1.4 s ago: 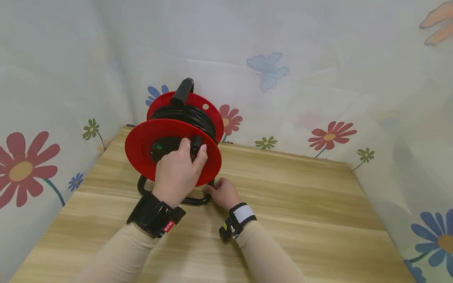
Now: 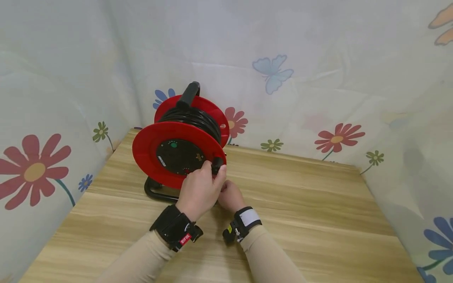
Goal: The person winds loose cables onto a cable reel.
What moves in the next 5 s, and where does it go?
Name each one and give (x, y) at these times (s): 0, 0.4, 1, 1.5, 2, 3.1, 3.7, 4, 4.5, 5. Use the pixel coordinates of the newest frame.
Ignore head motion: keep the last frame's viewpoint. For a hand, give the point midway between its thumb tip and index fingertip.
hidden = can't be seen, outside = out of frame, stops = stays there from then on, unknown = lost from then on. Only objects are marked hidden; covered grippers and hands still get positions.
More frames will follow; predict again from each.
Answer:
left hand: (223, 172) (224, 175) (223, 184) (220, 189) (214, 193) (194, 197) (182, 196) (176, 195) (164, 193) (160, 190)

